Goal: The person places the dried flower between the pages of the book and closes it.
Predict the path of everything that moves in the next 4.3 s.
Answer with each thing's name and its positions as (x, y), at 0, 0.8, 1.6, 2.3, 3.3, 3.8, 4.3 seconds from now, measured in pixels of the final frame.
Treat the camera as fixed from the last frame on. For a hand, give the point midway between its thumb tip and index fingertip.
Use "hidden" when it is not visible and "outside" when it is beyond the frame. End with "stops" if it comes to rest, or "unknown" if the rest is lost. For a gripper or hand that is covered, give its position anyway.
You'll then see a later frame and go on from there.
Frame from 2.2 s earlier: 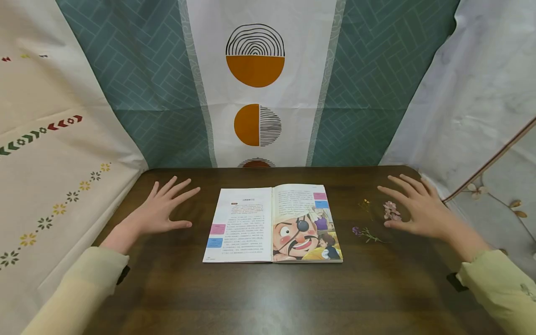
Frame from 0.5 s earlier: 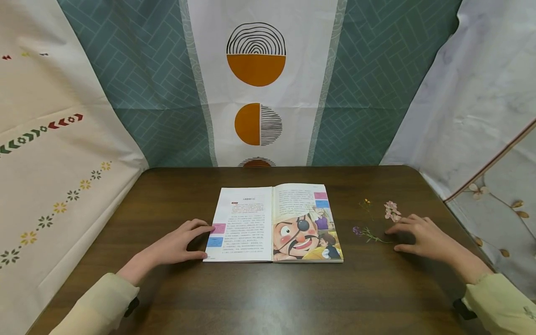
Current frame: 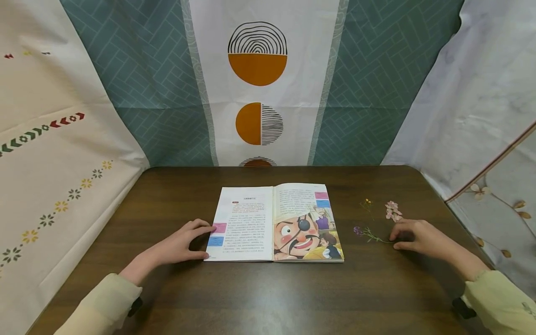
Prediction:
purple dried flower sprig: (368, 234) (369, 235) (370, 229) (370, 225) (347, 205) (330, 195) (311, 192)
right hand: (390, 246) (390, 244) (390, 242) (388, 237) (363, 217) (344, 207) (325, 201)

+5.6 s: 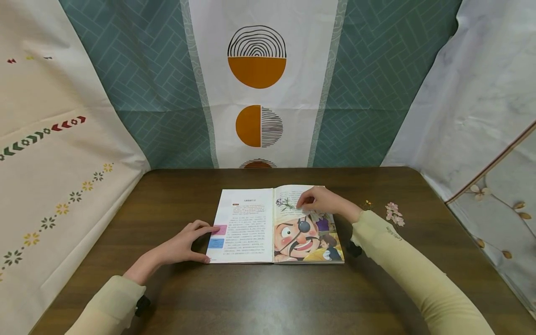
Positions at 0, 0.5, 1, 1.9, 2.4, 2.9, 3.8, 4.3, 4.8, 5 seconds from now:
right hand: (298, 209) (299, 213) (299, 214) (312, 219) (320, 231) (327, 246) (334, 234) (335, 224) (333, 214) (332, 213)

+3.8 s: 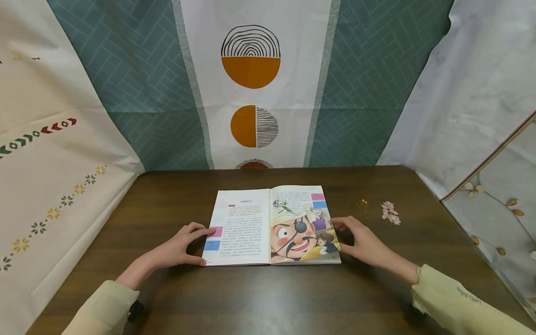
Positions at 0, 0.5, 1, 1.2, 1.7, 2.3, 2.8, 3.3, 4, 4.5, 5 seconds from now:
right hand: (331, 234) (331, 224) (329, 214) (328, 213) (325, 216) (322, 208) (314, 199) (305, 190) (287, 184) (273, 182) (256, 185)

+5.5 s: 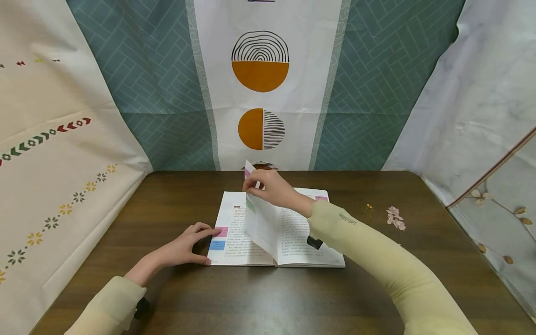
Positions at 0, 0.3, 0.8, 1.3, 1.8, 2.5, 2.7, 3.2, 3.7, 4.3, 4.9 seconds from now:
right hand: (243, 191) (232, 196) (222, 206) (218, 215) (219, 222) (221, 221) (224, 220) (243, 206) (293, 187) (350, 197) (372, 214)

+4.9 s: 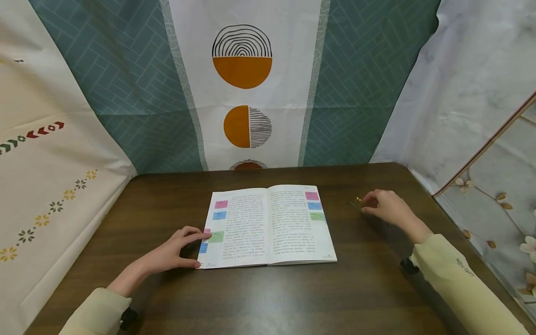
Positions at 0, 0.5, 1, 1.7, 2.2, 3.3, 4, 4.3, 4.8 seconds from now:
yellow dried flower sprig: (358, 202) (358, 202) (353, 201) (345, 203) (344, 204) (342, 204) (339, 197) (330, 193) (309, 189)
right hand: (361, 207) (361, 215) (359, 212) (356, 211) (356, 209) (355, 208) (350, 201) (342, 196) (322, 192)

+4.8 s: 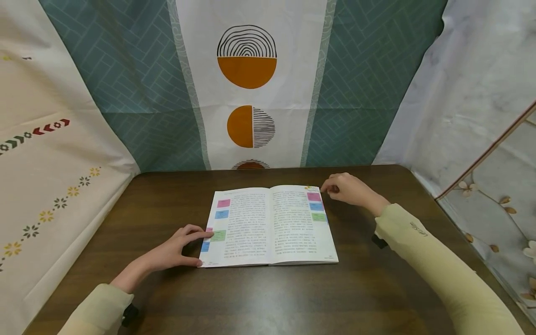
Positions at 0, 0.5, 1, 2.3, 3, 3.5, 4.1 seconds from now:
yellow dried flower sprig: (312, 190) (301, 191) (293, 199) (290, 206) (288, 206) stops
right hand: (324, 193) (311, 196) (305, 202) (301, 210) (298, 210) (297, 208) (304, 212)

